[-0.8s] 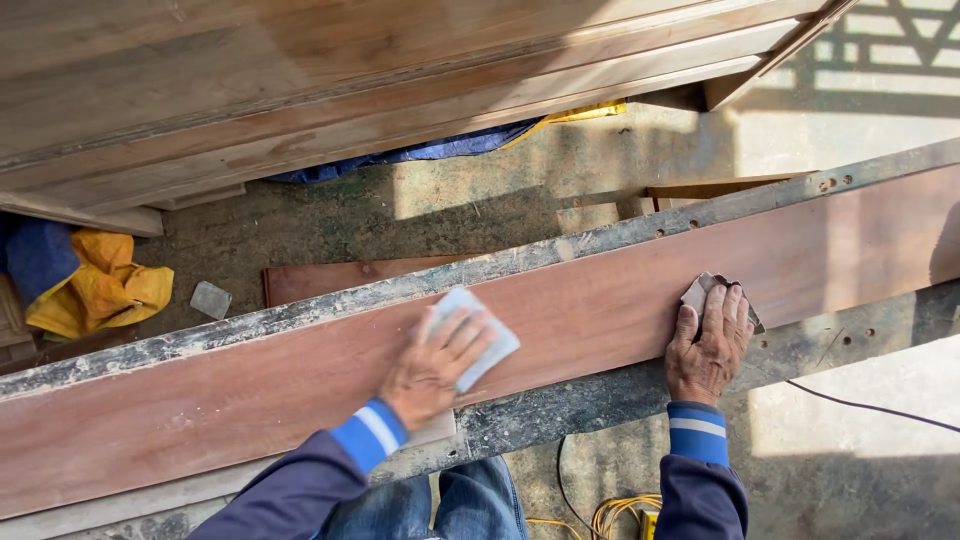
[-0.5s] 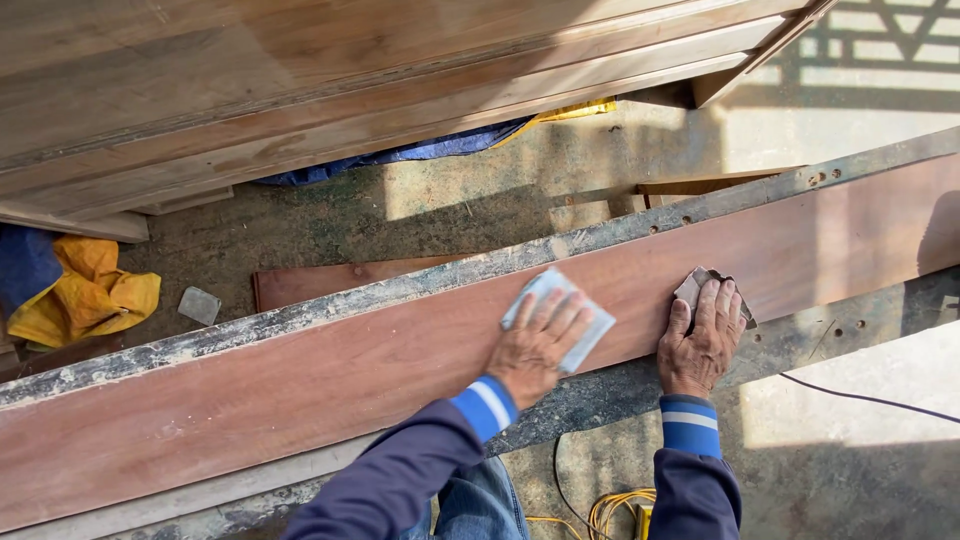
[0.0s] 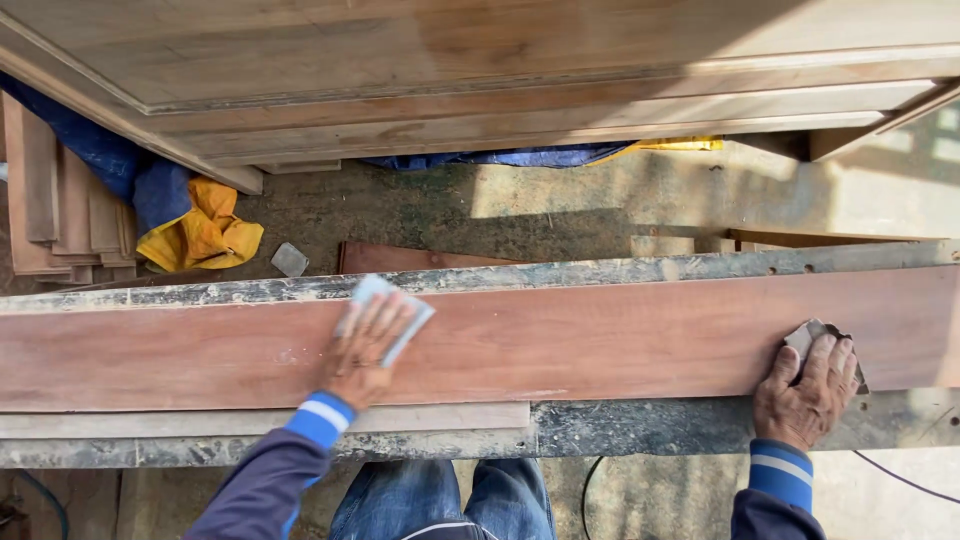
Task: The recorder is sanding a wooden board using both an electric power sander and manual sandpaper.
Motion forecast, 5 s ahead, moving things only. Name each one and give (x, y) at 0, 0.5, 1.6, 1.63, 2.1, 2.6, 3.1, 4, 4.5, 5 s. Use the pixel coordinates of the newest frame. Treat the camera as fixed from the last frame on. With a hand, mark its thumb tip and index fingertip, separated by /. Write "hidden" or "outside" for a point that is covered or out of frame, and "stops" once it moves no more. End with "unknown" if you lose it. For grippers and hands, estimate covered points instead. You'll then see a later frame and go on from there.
pale blue folded sandpaper pad: (386, 318) (261, 348) (201, 344) (200, 341) (201, 345) (201, 343) (200, 340) (358, 347) (556, 320) (225, 344)
worn brown sandpaper piece: (822, 355) (389, 331) (329, 317) (303, 320) (329, 316) (297, 322) (398, 330) (688, 376) (693, 378) (526, 376)
left hand: (402, 347)/(412, 313) (283, 367)/(272, 327) (205, 375)/(228, 343) (205, 374)/(228, 343) (207, 379)/(229, 343) (208, 376)/(226, 337) (206, 373)/(225, 334) (371, 371)/(399, 338) (550, 356)/(581, 327) (248, 377)/(247, 334)
right hand: (786, 348)/(827, 334) (382, 346)/(400, 307) (311, 328)/(333, 296) (277, 336)/(297, 301) (312, 326)/(333, 297) (284, 339)/(297, 306) (377, 337)/(403, 312) (657, 373)/(694, 359) (662, 377)/(697, 360) (498, 386)/(531, 358)

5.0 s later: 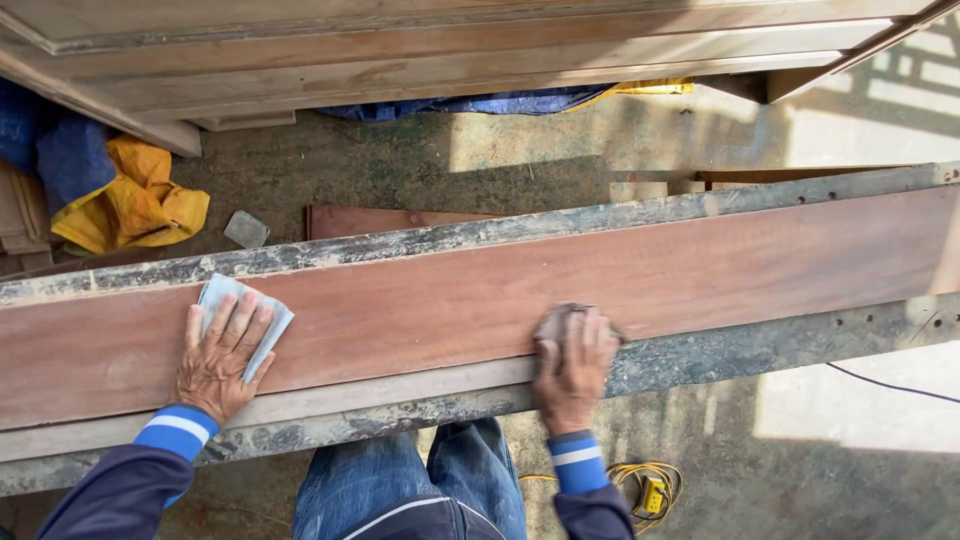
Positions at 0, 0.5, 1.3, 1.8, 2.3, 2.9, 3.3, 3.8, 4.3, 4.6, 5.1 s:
pale blue folded sandpaper pad: (243, 322) (264, 328) (181, 347) (597, 339) (250, 357) (80, 405) (47, 358) outside outside outside outside
worn brown sandpaper piece: (574, 330) (519, 334) (369, 371) (723, 297) (345, 328) (79, 335) (134, 314) (320, 325) outside outside (78, 332)
left hand: (271, 357)/(268, 310) (275, 364)/(281, 319) (199, 383)/(212, 338) (581, 372)/(617, 343) (297, 381)/(265, 331) (139, 401)/(54, 382) (107, 338)/(28, 336) (47, 347)/outside outside outside outside
right hand: (547, 342)/(578, 312) (478, 341)/(513, 317) (354, 385)/(381, 348) (696, 296)/(724, 279) (344, 355)/(338, 312) (91, 362)/(65, 324) (148, 343)/(119, 306) (325, 341)/(307, 305) outside (3, 367)/outside (99, 356)/(51, 329)

